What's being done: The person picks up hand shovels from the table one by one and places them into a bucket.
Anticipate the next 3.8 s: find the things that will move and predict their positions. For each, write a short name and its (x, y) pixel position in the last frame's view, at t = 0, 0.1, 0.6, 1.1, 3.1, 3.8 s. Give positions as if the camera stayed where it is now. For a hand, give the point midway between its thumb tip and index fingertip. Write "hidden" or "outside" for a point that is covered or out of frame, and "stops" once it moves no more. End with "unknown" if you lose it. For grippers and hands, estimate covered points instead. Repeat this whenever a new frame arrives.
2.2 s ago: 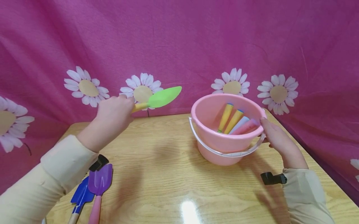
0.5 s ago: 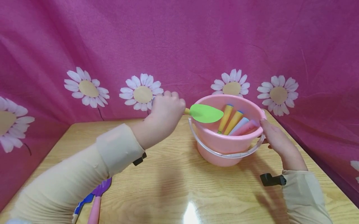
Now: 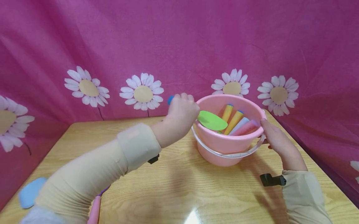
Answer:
green shovel with yellow handle: (202, 116) (205, 120) (217, 129) hidden (208, 125) (208, 125)
left hand: (191, 111) (194, 112) (205, 121) (210, 127) (138, 143) (116, 160)

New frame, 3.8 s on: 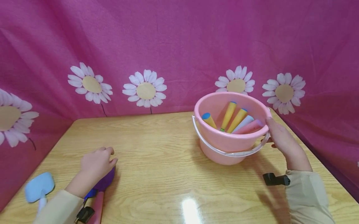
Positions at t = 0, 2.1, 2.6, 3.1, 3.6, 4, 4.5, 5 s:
light blue shovel: (42, 195) hidden (59, 172) (91, 140) (117, 117) (129, 106) (146, 100) (165, 99)

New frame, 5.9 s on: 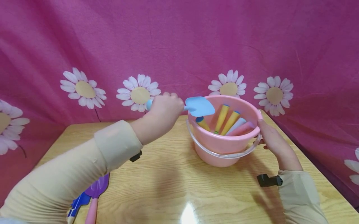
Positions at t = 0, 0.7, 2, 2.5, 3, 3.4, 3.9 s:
light blue shovel: (186, 107) (211, 124) hidden (206, 127) stops
left hand: (177, 109) (200, 117) (203, 128) (191, 122) (163, 128) (141, 134) (114, 150)

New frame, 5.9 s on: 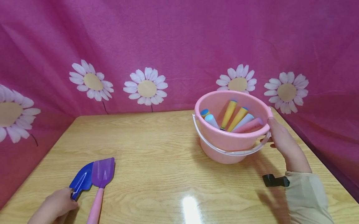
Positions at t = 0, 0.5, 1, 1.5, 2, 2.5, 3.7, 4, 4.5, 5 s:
dark blue shovel with wooden handle: (77, 191) (70, 183) (73, 172) (88, 149) (105, 135) (105, 134) (146, 105) (163, 101) (189, 102) (220, 114)
left hand: (82, 200) (78, 192) (81, 177) (91, 158) (105, 144) (105, 142) (143, 111) (157, 106) (182, 103) (211, 112)

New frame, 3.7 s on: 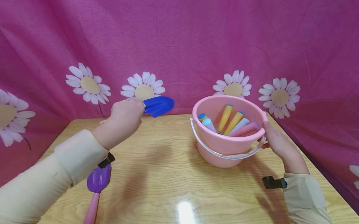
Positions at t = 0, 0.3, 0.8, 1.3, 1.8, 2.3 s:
dark blue shovel with wooden handle: (146, 108) (162, 105) (187, 105) (218, 117) (214, 121) (202, 120)
left hand: (142, 114) (156, 109) (180, 107) (209, 115) (219, 124) (214, 126)

